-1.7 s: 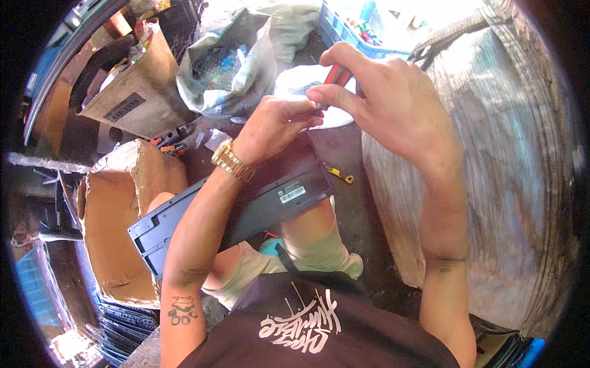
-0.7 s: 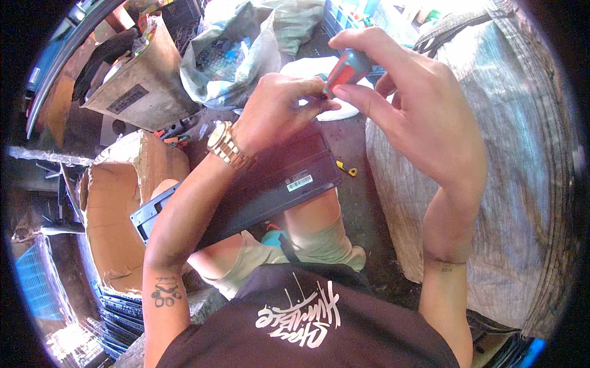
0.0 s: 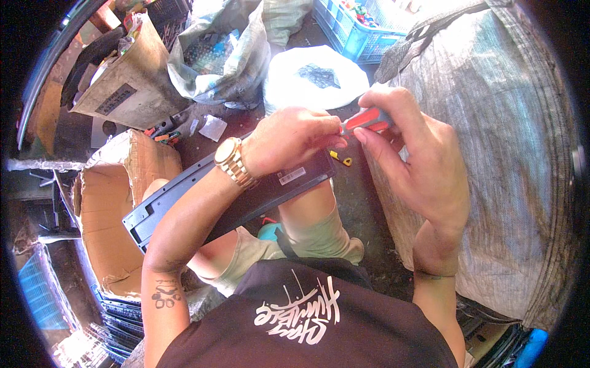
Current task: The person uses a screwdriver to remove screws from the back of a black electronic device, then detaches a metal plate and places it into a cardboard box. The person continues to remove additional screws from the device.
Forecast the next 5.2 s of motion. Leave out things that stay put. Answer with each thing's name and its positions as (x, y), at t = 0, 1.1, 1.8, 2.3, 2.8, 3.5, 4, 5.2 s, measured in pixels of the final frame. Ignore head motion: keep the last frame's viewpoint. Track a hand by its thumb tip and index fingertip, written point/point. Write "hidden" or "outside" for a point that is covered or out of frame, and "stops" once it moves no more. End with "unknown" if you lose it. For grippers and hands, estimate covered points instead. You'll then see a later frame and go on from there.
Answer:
red and gray screwdriver: (353, 124) (362, 142) (381, 169) (380, 180) (373, 190) (375, 198) (375, 138) (308, 168)
left hand: (329, 145)/(337, 135) (341, 150)/(346, 138) (370, 182)/(373, 169) (366, 190)/(364, 176) (345, 190)/(356, 183) (358, 197)/(360, 179) (327, 141)/(335, 132) (286, 175)/(298, 168)
right hand: (361, 130)/(364, 100) (384, 150)/(374, 119) (400, 167)/(404, 142) (397, 184)/(403, 167) (392, 216)/(390, 194) (394, 223)/(399, 193) (402, 154)/(411, 95) (300, 199)/(303, 177)

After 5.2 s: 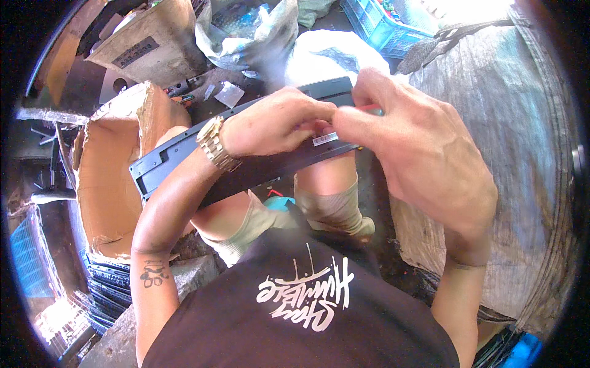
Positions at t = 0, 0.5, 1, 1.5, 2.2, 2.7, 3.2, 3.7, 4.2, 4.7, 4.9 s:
black keyboard: (247, 149) (247, 149) (247, 149) (247, 149) (247, 149) (247, 149) (247, 151) (243, 123) (246, 125) (242, 124) (239, 126)
red and gray screwdriver: (362, 110) (341, 121) (343, 101) (312, 54) (291, 62) (278, 70) (365, 100) (451, 80) (364, 131) (312, 132) (310, 133)
left hand: (319, 132)/(333, 126) (332, 133)/(338, 120) (334, 120)/(329, 109) (316, 91)/(306, 76) (301, 89)/(304, 74) (306, 96)/(299, 78) (251, 112)/(239, 109) (244, 83)/(233, 86) (248, 83)/(235, 87) (257, 77)/(244, 71) (308, 141)/(322, 124)
right hand: (349, 141)/(357, 118) (363, 137)/(357, 114) (358, 108)/(325, 68) (334, 38)/(333, 20) (322, 72)/(321, 51) (274, 47)/(248, 23) (362, 105)/(360, 79) (438, 111)/(455, 83) (390, 142)/(396, 123) (332, 157)/(326, 151) (335, 161)/(318, 152)

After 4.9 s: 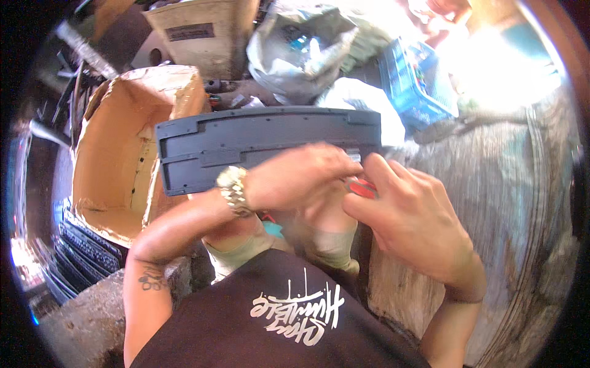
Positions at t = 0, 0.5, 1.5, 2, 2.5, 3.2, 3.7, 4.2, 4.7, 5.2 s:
red and gray screwdriver: (358, 186) (359, 181) (339, 111) (332, 110) (336, 118) (336, 108) (306, 68) (300, 59) (299, 75) (306, 61)
left hand: (337, 186)/(352, 175) (343, 200)/(350, 186) (320, 136)/(319, 127) (312, 142)/(324, 129) (313, 141)/(319, 131) (323, 131)/(309, 119) (299, 94)/(287, 90) (293, 95)/(291, 93) (291, 95)/(284, 90) (290, 103)/(289, 94)
right hand: (369, 212)/(361, 202) (376, 220)/(374, 195) (355, 113)/(345, 85) (339, 117)/(347, 102) (337, 112)/(326, 88) (356, 101)/(348, 78) (326, 62)/(313, 38) (315, 68)/(320, 53) (322, 74)/(311, 59) (302, 70)/(295, 57)

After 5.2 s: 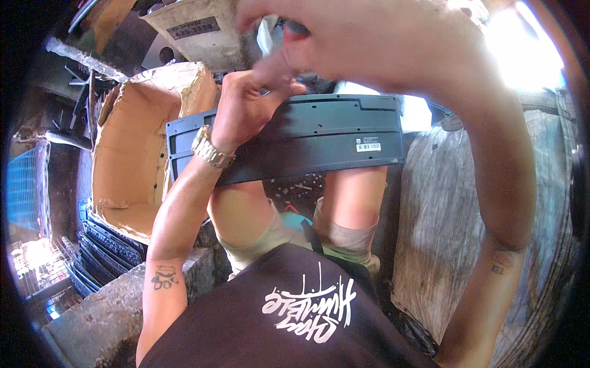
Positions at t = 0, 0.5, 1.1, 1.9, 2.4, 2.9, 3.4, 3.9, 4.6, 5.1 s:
red and gray screwdriver: (293, 44) (283, 45) (244, 105) hidden hidden (256, 113) (280, 167) (298, 200) (306, 207) (300, 210)
left hand: (297, 91)/(295, 81) (299, 100)/(286, 97) (271, 129)/(261, 125) (253, 139)/(255, 131) (257, 133)/(256, 117) (282, 159)/(281, 142) (293, 171)/(297, 158) (300, 190)/(308, 181) (309, 194)/(317, 179) (310, 198)/(314, 182)
right hand: (287, 55)/(282, 41) (292, 72)/(291, 52) (255, 103)/(269, 81) (238, 118)/(253, 95) (249, 108)/(247, 87) (271, 135)/(256, 104) (285, 178)/(285, 153) (313, 235)/(312, 208) (341, 236)/(318, 217) (326, 242)/(302, 223)

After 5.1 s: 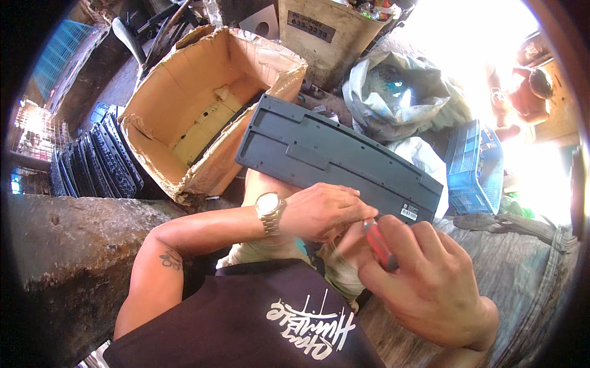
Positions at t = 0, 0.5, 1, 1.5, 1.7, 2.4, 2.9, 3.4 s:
black keyboard: (339, 166) (339, 166) (339, 166) (343, 172) (344, 172) (344, 195) (339, 195) (339, 195)
red and gray screwdriver: (374, 234) (332, 219) (353, 170) (315, 216) (312, 217) (410, 229) (389, 163) (366, 130)
left hand: (348, 228)/(361, 217) (357, 221)/(351, 204) (346, 242)/(336, 207) (288, 112)/(278, 97) (288, 111)/(279, 97) (291, 146)/(281, 127) (352, 175)/(362, 160) (345, 142)/(345, 138)
right hand: (381, 266)/(372, 244) (397, 263)/(390, 229) (324, 251)/(335, 237) (304, 268)/(296, 278) (300, 267)/(295, 271) (399, 243)/(417, 197) (383, 169)/(410, 103) (369, 130)/(374, 88)

